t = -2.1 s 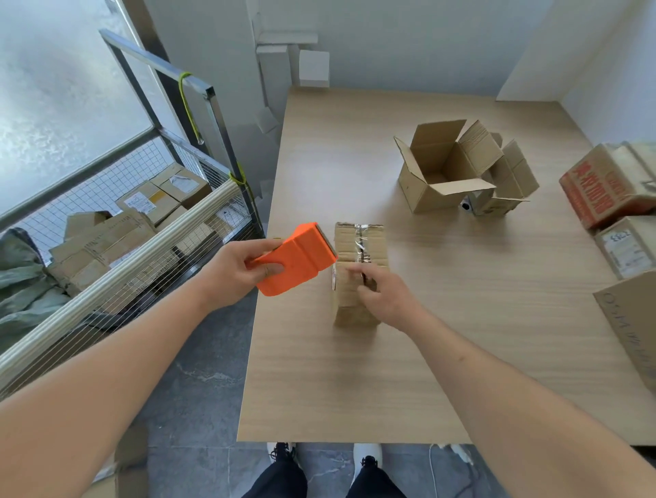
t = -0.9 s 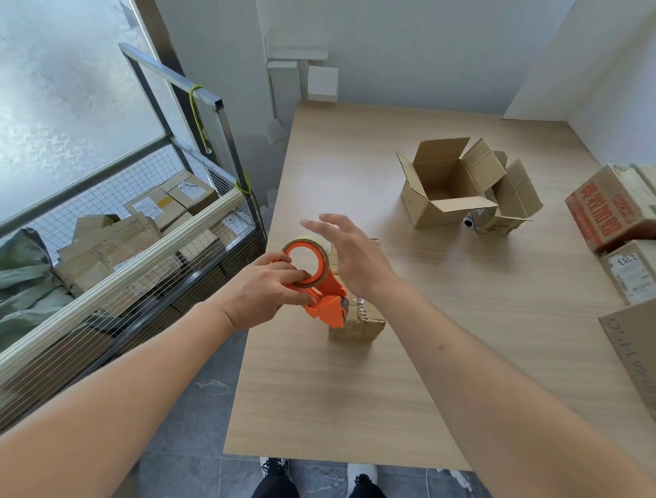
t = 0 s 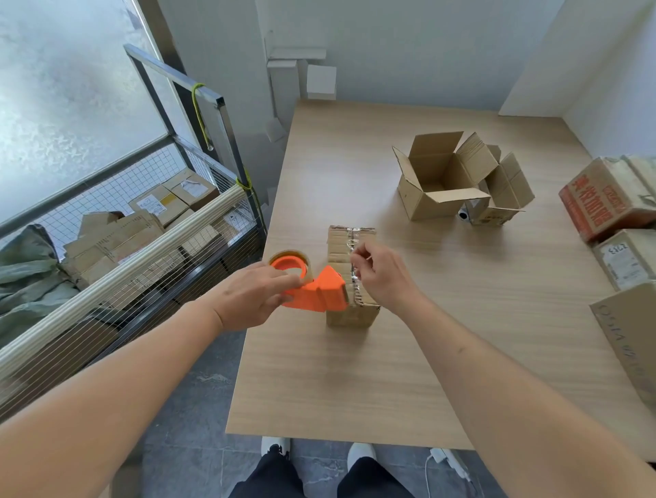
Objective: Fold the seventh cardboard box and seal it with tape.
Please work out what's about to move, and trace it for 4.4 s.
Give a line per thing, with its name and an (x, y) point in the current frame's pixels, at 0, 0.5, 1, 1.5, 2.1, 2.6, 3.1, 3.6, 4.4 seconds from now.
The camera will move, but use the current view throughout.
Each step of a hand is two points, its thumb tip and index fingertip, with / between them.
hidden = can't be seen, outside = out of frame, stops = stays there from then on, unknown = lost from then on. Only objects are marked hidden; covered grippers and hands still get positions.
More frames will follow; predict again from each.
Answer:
orange tape dispenser: (308, 285) (323, 299) (313, 310) (300, 312) (299, 309) (300, 306) (314, 307) (297, 310) (289, 308)
left hand: (286, 295)/(299, 287) (303, 314)/(313, 309) (312, 311)/(306, 292) (300, 312)/(294, 299) (302, 308)/(296, 300) (304, 307)/(300, 301) (316, 306)/(310, 303) (298, 310)/(293, 305) (295, 304)/(274, 307)
right hand: (355, 257)/(357, 264) (361, 274)/(372, 280) (365, 287)/(377, 295) (380, 301)/(392, 312) (374, 309)/(386, 317) (372, 310)/(395, 309) (370, 303)/(366, 302) (372, 311)/(369, 311) (371, 303)/(368, 305)

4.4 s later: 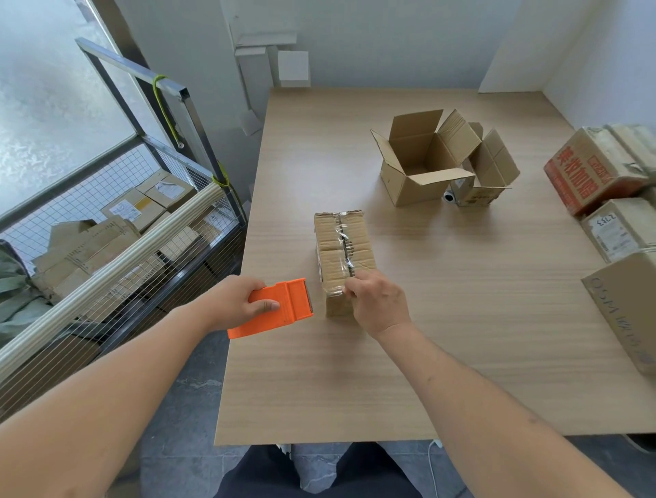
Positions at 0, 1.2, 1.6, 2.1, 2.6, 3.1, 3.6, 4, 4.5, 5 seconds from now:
orange tape dispenser: (271, 308) (286, 313) (289, 310) (292, 305) (251, 273) (232, 261) (253, 263) (272, 285) (280, 295) (269, 301)
oblong taped cardboard box with white label: (345, 261) (346, 257) (346, 259) (340, 257) (338, 267) (346, 270) (324, 263) stops
left hand: (277, 303)/(255, 309) (306, 294)/(283, 285) (307, 290)/(292, 282) (301, 291)/(288, 294) (249, 274)/(243, 266) (229, 286)/(232, 250) (244, 287)/(256, 250) (260, 300)/(278, 270) (266, 312)/(286, 281) (261, 315)/(259, 294)
right hand: (357, 295)/(354, 298) (333, 293)/(331, 290) (341, 293)/(334, 287) (332, 309)/(335, 300) (356, 296)/(353, 263) (290, 296)/(314, 266) (341, 293)/(319, 270) (302, 248)/(274, 230) (294, 263)/(293, 260) (311, 280)/(313, 286)

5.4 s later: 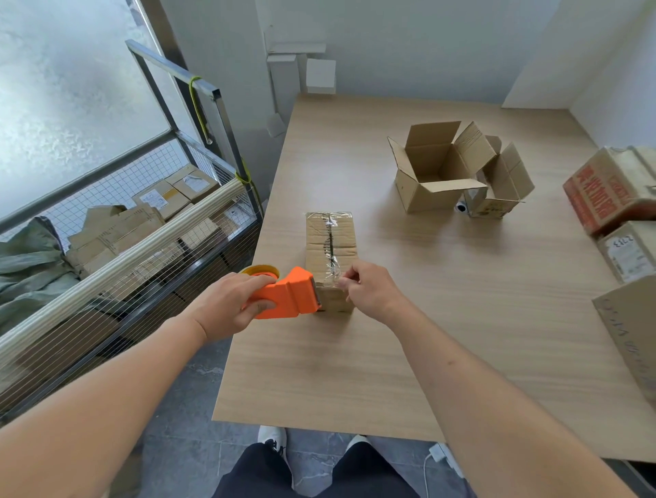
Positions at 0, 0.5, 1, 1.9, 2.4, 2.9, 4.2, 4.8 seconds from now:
orange tape dispenser: (281, 292) (273, 292) (273, 285) (279, 286) (264, 292) (255, 289) (268, 316) (278, 295)
left hand: (271, 303)/(274, 282) (263, 300)/(269, 284) (265, 291)/(268, 285) (270, 291)/(274, 289) (260, 294)/(263, 290) (252, 293)/(249, 291) (274, 308)/(265, 311) (285, 306)/(282, 287)
right hand: (343, 280)/(347, 286) (366, 284)/(372, 295) (362, 288)/(366, 296) (333, 285)/(331, 286) (330, 280)/(335, 288) (329, 281)/(334, 289) (303, 279)/(319, 267) (301, 297)/(324, 273)

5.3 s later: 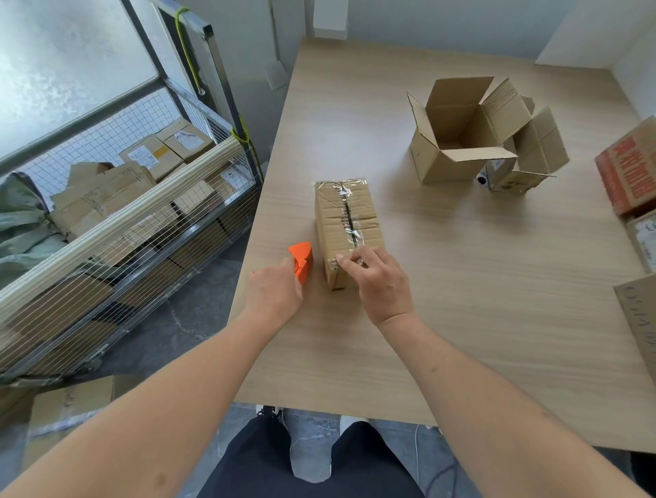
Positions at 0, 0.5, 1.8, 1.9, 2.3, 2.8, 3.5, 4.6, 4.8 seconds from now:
oblong taped cardboard box with white label: (348, 232) (375, 254) (384, 254) (384, 255) (387, 258) (400, 266) (399, 244) stops
left hand: (293, 275)/(288, 273) (363, 302)/(369, 283) (374, 302)/(386, 283) (374, 298)/(388, 286) (382, 291)/(391, 285) (369, 280)/(379, 256) (402, 288)/(388, 262) (365, 286)/(371, 268) (369, 291)/(378, 268)
right hand: (362, 267)/(345, 257) (386, 294)/(377, 289) (410, 290)/(401, 270) (412, 290)/(402, 273) (390, 316)/(416, 282) (434, 287)/(433, 249) (410, 285)/(414, 282) (413, 294)/(421, 282) (382, 307)/(406, 257)

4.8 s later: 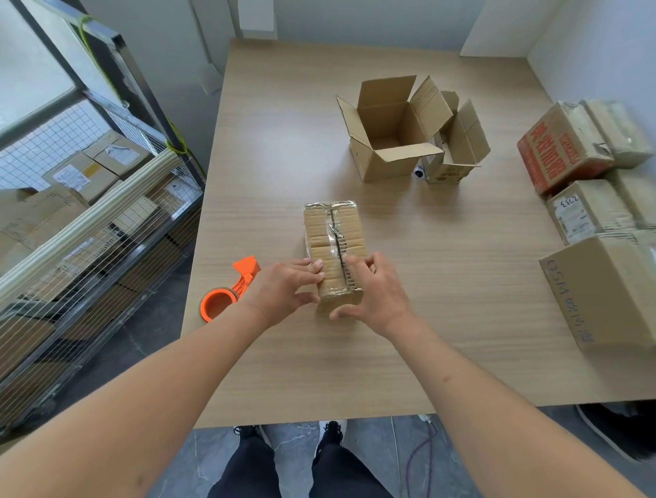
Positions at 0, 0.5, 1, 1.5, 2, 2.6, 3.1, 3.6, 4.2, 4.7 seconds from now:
oblong taped cardboard box with white label: (336, 253) (338, 251) (338, 266) (368, 267) (457, 297) (585, 307) (554, 242) (544, 190) (529, 205) (543, 204)
left hand: (314, 299)/(321, 276) (285, 278)/(303, 257) (288, 270)/(288, 234) (302, 273)/(309, 225) (412, 297)/(435, 246) (580, 310)/(576, 271) (554, 232)/(551, 205) (542, 189)/(535, 168) (543, 205)/(527, 191) (553, 201)/(535, 185)
right hand: (328, 314)/(346, 261) (317, 287)/(348, 246) (324, 295)/(348, 246) (338, 308)/(378, 250) (440, 348)/(510, 291) (631, 355)/outside (595, 254)/(624, 220) (574, 188)/(605, 160) (553, 209)/(574, 181) (575, 194)/(581, 175)

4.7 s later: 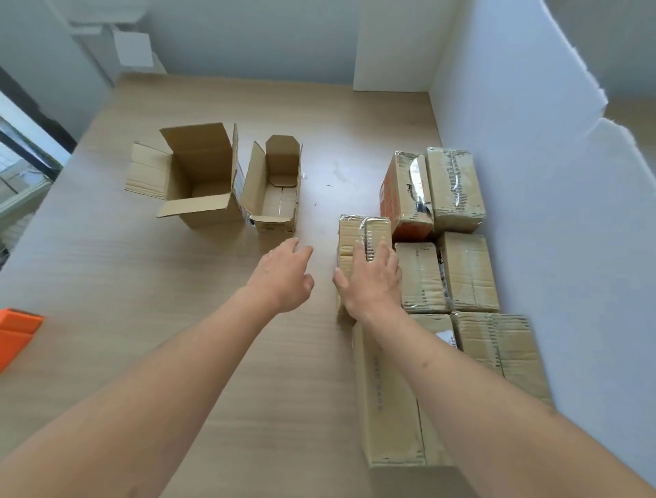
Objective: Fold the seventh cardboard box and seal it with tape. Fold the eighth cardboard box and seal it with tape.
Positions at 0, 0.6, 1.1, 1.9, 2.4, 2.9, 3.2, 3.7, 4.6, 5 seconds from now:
square plain cardboard box: (201, 181) (201, 181) (193, 179) (128, 264) (86, 286) (96, 282) (80, 286) (92, 289) (70, 298) (79, 297)
left hand: (307, 274)/(304, 253) (189, 224)/(191, 205) (159, 221)/(170, 201) (117, 320)/(119, 290) (48, 334)/(61, 320) outside (24, 294)/(46, 270) (35, 309)/(59, 277) (25, 310)/(8, 268) (33, 306)/(39, 283)
right hand: (339, 267)/(361, 244) (211, 232)/(219, 209) (206, 218)/(197, 192) (147, 292)/(146, 291) (113, 296)/(103, 261) (96, 288)/(101, 255) (86, 291)/(69, 240) (74, 287)/(58, 215) (33, 292)/(74, 275) (44, 313)/(77, 280)

